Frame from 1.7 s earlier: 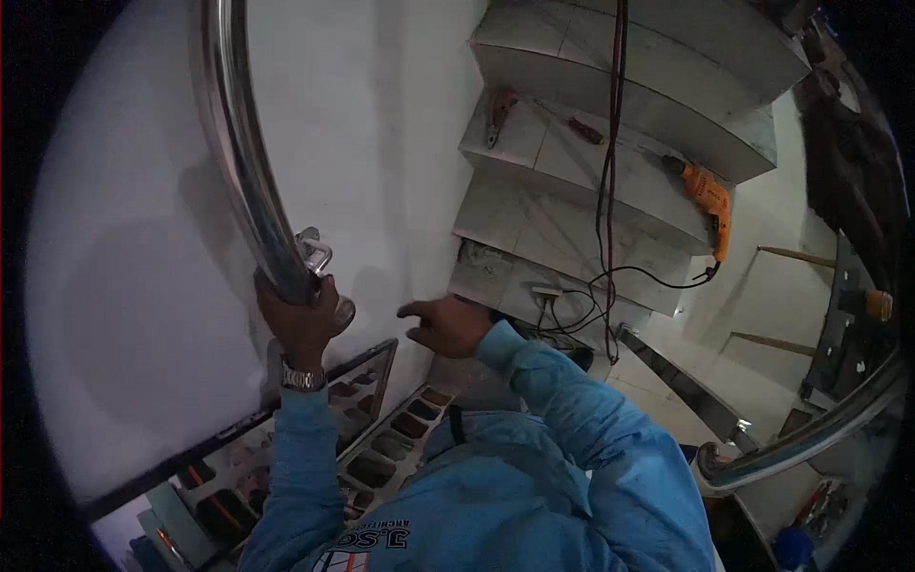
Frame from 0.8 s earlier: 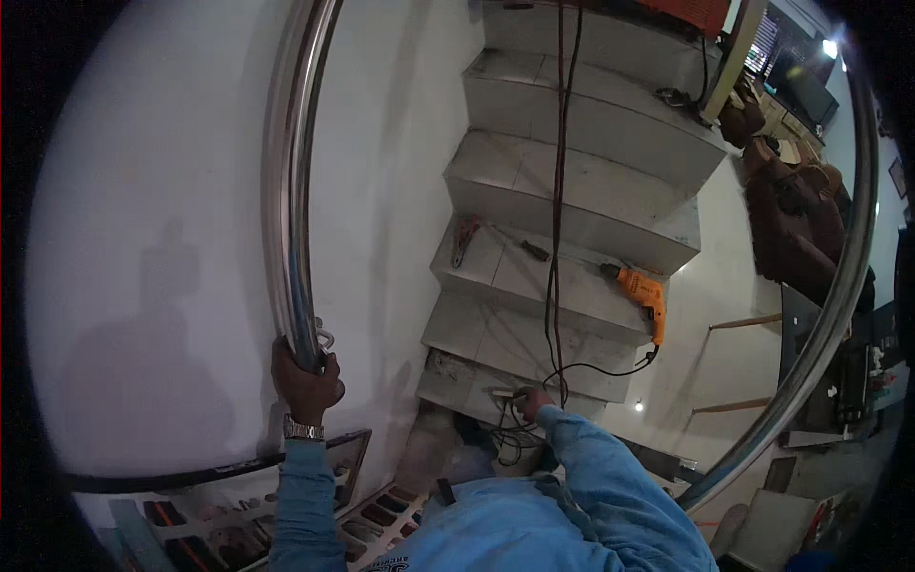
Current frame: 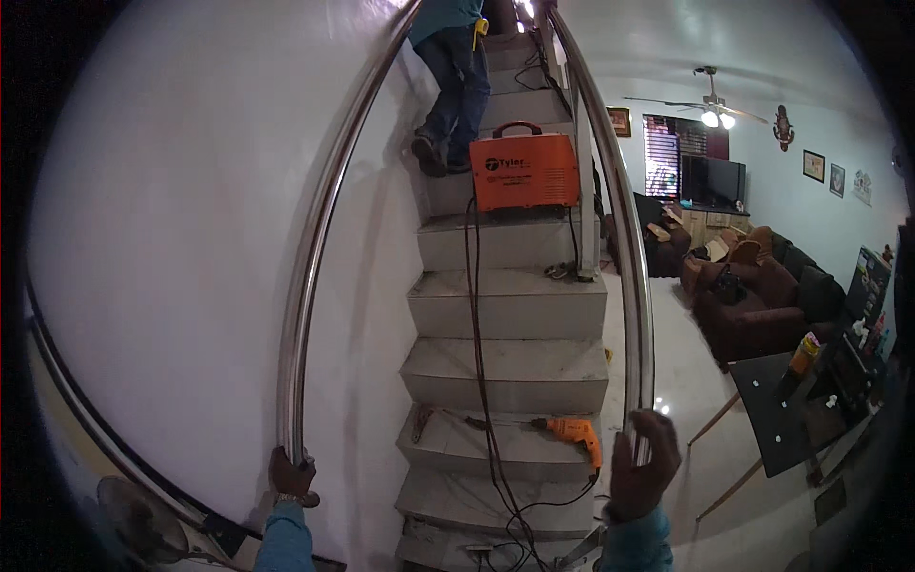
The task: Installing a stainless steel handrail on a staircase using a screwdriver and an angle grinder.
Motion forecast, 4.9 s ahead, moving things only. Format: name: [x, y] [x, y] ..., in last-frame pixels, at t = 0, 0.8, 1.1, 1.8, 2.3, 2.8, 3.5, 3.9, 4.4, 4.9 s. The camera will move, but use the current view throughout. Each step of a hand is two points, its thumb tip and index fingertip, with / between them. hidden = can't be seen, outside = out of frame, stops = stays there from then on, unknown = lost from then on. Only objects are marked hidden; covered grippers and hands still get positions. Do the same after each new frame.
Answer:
left hand: [309, 462]/[289, 453] [314, 472]/[300, 467] [305, 460]/[290, 454] [305, 459]/[290, 454] [304, 467]/[289, 462] [303, 466]/[288, 461] [319, 444]/[300, 435] [338, 455]/[317, 443] [336, 454]/[315, 444] [296, 432]/[274, 421]
right hand: [617, 436]/[638, 411] [617, 441]/[656, 384] [608, 441]/[645, 389] [606, 441]/[642, 387] [607, 446]/[642, 399] [624, 406]/[639, 380] [600, 379]/[615, 355] [609, 407]/[620, 389] [607, 407]/[618, 392] [592, 403]/[624, 363]

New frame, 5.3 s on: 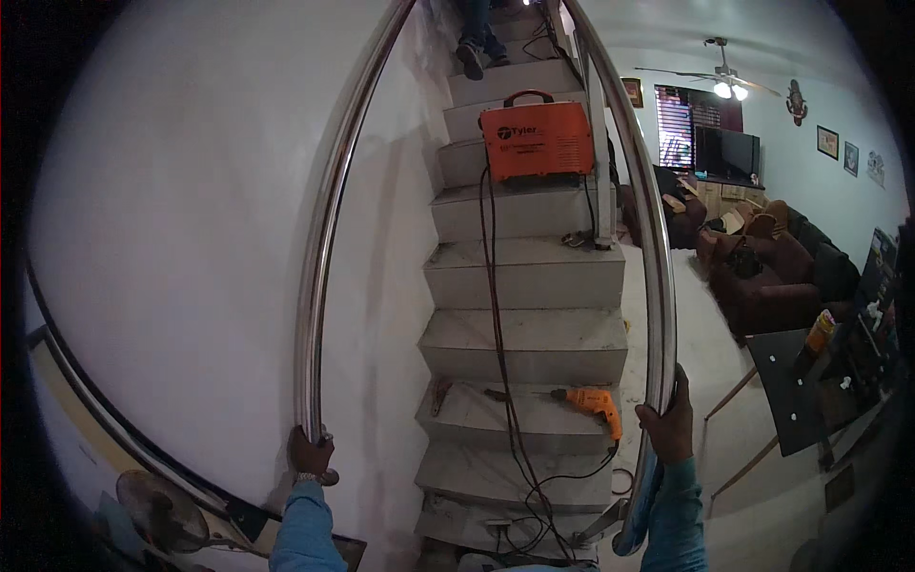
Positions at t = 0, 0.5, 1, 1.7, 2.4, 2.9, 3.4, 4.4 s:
left hand: [326, 441]/[305, 430] [339, 426]/[320, 416] [336, 418]/[316, 408] [329, 422]/[307, 411] [343, 414]/[319, 404] [333, 419]/[307, 406] [329, 427]/[306, 416] [325, 424]/[308, 417]
right hand: [643, 410]/[674, 364] [636, 384]/[666, 344] [630, 379]/[661, 344] [629, 390]/[657, 350] [650, 369]/[681, 330] [649, 374]/[681, 332] [644, 385]/[677, 342] [638, 395]/[669, 352]

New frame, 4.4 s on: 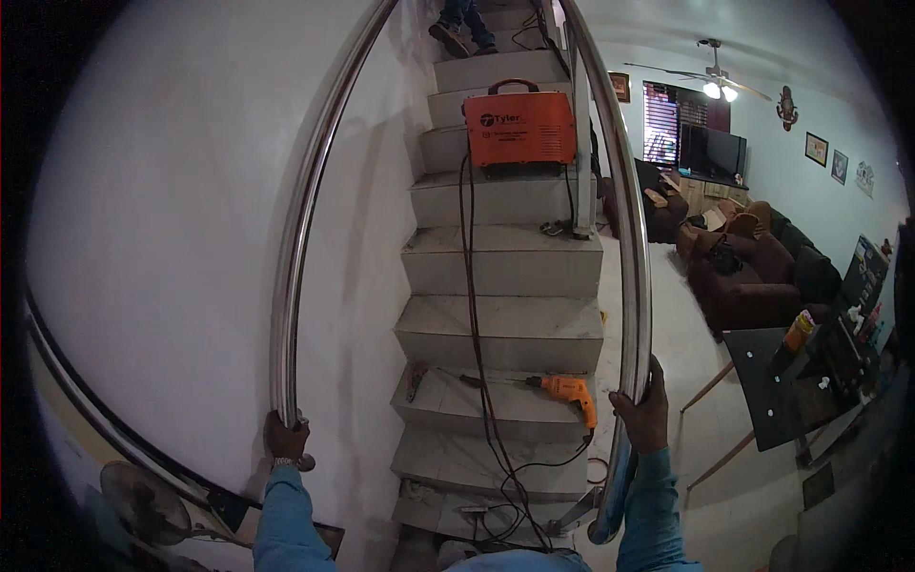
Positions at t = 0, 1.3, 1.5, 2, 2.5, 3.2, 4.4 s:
right hand: [615, 398]/[646, 356] [602, 402]/[626, 379] [598, 399]/[623, 375] [615, 396]/[649, 359] [631, 393]/[661, 351] [631, 396]/[659, 354] [598, 405]/[621, 388]

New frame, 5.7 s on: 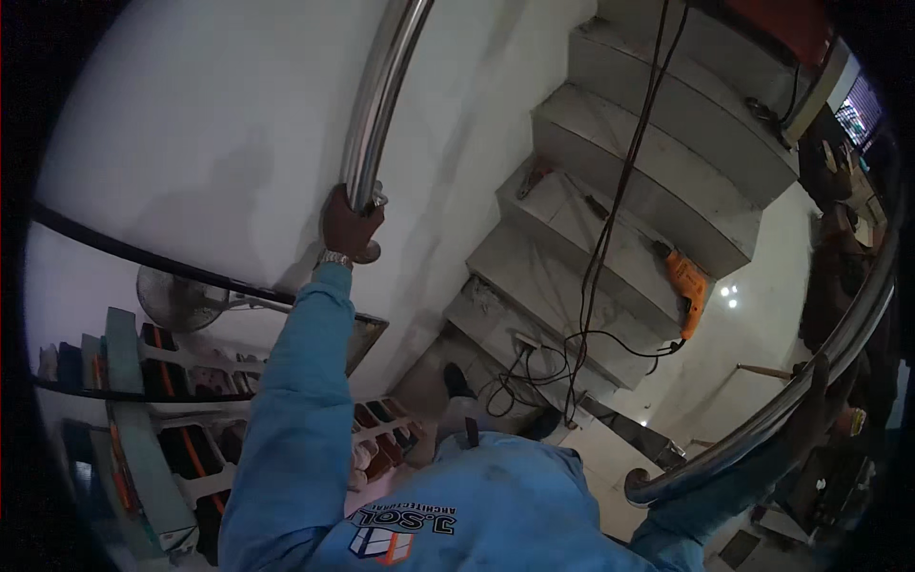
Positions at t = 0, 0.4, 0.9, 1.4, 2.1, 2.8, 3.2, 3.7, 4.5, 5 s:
left hand: [379, 210]/[356, 194] [384, 212]/[359, 190] [404, 194]/[380, 174] [391, 199]/[371, 181] [374, 212]/[349, 194] [397, 379]/[378, 366] [425, 442]/[429, 433] [449, 408]/[445, 390] [443, 367]/[442, 359] [431, 349]/[436, 342]
right hand: [829, 361]/[850, 352] [829, 350]/[847, 341] [810, 384]/[828, 379] [802, 376]/[837, 368] [806, 403]/[842, 391] [804, 404]/[846, 379] [792, 434]/[834, 407] [796, 399]/[830, 379] [789, 366]/[803, 364] [792, 360]/[805, 362]

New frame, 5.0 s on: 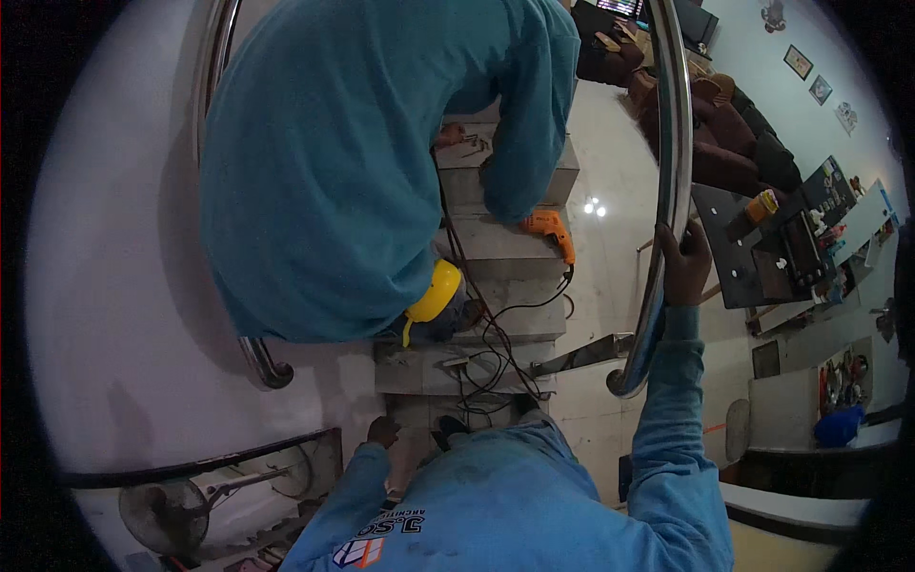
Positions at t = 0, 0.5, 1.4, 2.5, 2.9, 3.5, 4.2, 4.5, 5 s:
small steel handrail bracket: hidden hidden hidden [536, 267] [550, 286] [522, 315] [495, 421] [477, 409] [432, 422]
left hand: [402, 435]/[401, 428] [471, 434]/[467, 429] [492, 438]/[485, 431] [550, 280]/[535, 270] [554, 281]/[548, 272] [528, 309]/[521, 298] [491, 410]/[486, 404] [456, 418]/[450, 389] [394, 426]/[409, 398]
right hand: [661, 227]/[676, 217] [687, 216]/[703, 187] [698, 221]/[708, 185] [683, 229]/[696, 196] [687, 239]/[697, 204] [695, 261]/[705, 221] [703, 269]/[712, 232] [702, 273]/[711, 236] [703, 277]/[711, 239]

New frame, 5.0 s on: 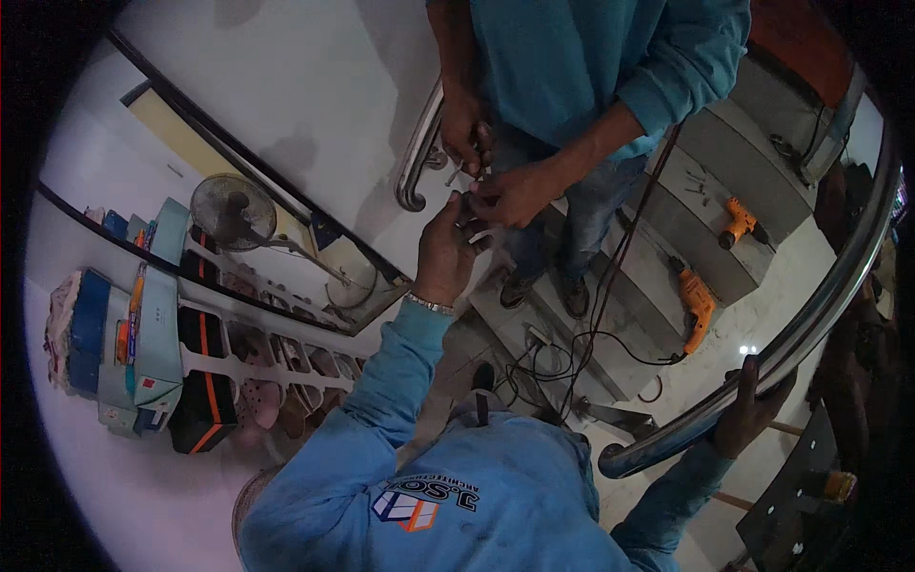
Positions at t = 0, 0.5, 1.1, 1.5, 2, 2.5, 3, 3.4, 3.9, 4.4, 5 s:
small steel handrail bracket: [470, 225] [465, 228] [471, 243] [471, 309] [506, 366] [516, 363] [554, 364] [585, 387] [607, 400] [643, 429] [618, 373]
screw with wall plug: hidden hidden [468, 230] [471, 302] [516, 366] [534, 347] [558, 354] [574, 383] [609, 392] [637, 403] [615, 351]
left hand: [448, 195]/[476, 198] [454, 199]/[472, 196] [458, 222]/[474, 222] [468, 292]/[480, 302] [503, 374]/[507, 377] [514, 333]/[520, 345] [545, 343]/[545, 350] [566, 384]/[568, 383] [607, 397]/[600, 394] [638, 399]/[637, 400] [617, 356]/[619, 363]
right hand: [751, 361]/[786, 349] [748, 363]/[781, 353] [756, 362]/[786, 355] [592, 381]/[611, 352] [533, 376]/[530, 361] [550, 359]/[550, 348] [571, 375]/[572, 364] [584, 400]/[580, 410] [607, 419]/[617, 405] [662, 437]/[664, 444] [629, 380]/[617, 388]

